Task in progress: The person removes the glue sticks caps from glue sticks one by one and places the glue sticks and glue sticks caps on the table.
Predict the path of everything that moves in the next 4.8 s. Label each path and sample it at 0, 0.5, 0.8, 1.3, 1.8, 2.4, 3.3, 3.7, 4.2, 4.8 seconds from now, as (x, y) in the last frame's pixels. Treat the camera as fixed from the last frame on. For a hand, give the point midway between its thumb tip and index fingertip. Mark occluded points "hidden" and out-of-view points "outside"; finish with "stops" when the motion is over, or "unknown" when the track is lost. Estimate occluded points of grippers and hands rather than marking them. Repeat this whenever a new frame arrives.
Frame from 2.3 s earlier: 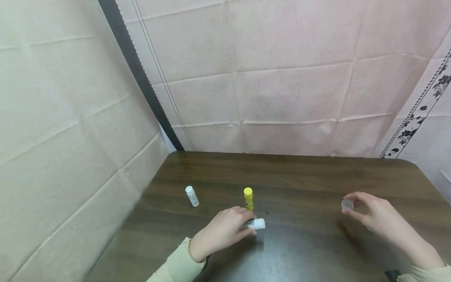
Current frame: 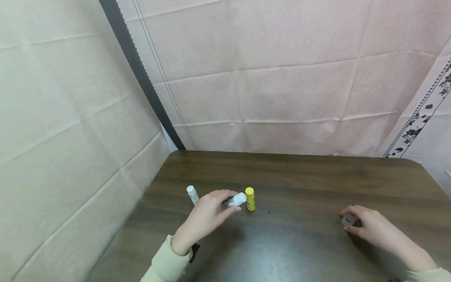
white glue stick: (236, 201) (216, 194) (202, 194) (186, 199) (180, 203) (178, 207) (177, 211) (176, 213) stops
left hand: (238, 204) (220, 198) (205, 195) (188, 198) (182, 201) (179, 204) (178, 209) (176, 212) (174, 212) (183, 194)
right hand: (340, 223) (341, 224) (340, 222) (340, 219) (340, 221) (340, 222) (340, 222) (340, 222) (340, 221) (337, 212)

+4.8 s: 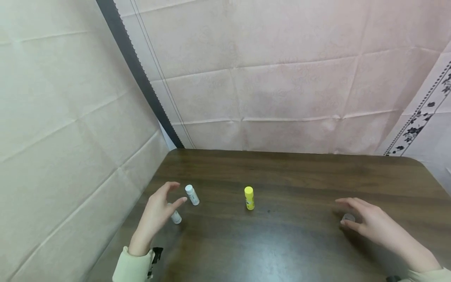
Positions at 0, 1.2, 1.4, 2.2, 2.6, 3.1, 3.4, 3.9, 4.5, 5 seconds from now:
yellow glue stick: (249, 199) (250, 200) (251, 201) (252, 197) (246, 180) (245, 184) (250, 191) (257, 200) (261, 206) (264, 211)
yellow cap: (249, 191) (249, 192) (250, 193) (252, 189) (251, 172) (253, 177) (258, 184) (266, 193) (271, 200) (275, 206)
left hand: (182, 193) (251, 203) (252, 205) (252, 201) (248, 186) (246, 189) (250, 197) (256, 206) (260, 211) (263, 216)
right hand: (337, 212) (342, 219) (340, 218) (340, 218) (342, 218) (344, 215) (337, 211) (306, 200) (276, 202) (272, 209)

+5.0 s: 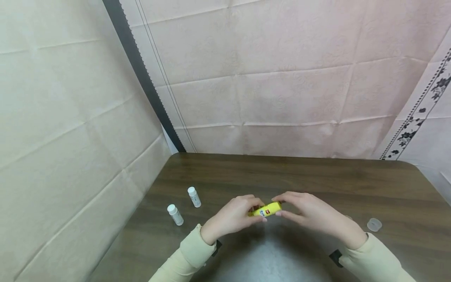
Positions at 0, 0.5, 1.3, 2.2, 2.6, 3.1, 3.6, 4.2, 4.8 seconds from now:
yellow glue stick: (265, 211) (266, 217) (268, 219) (268, 221) (267, 221) (265, 221) (267, 225) stops
yellow cap: (276, 207) (277, 215) (278, 218) (279, 219) (278, 220) (277, 219) (279, 223) (280, 225) (281, 227)
left hand: (264, 216) (266, 221) (266, 222) (266, 224) (266, 225) (263, 225) (266, 228) (266, 230) (267, 232)
right hand: (273, 209) (275, 219) (276, 221) (275, 226) (274, 224) (271, 222) (273, 226) (273, 231) (276, 232)

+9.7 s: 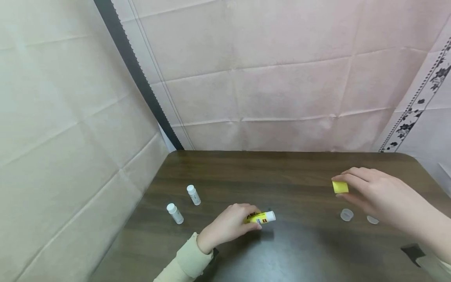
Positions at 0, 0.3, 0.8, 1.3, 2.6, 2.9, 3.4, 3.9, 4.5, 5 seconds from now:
yellow glue stick: (261, 219) (262, 216) (260, 216) (259, 215) (256, 214) (255, 207) (225, 184) (210, 188) (202, 209) (202, 217)
yellow cap: (340, 187) (345, 183) (382, 178) (387, 200) (373, 234) stops
left hand: (259, 223) (260, 220) (260, 220) (259, 219) (257, 218) (255, 210) (227, 188) (211, 192) (204, 211) (205, 217)
right hand: (336, 189) (342, 186) (381, 177) (383, 201) (371, 236) stops

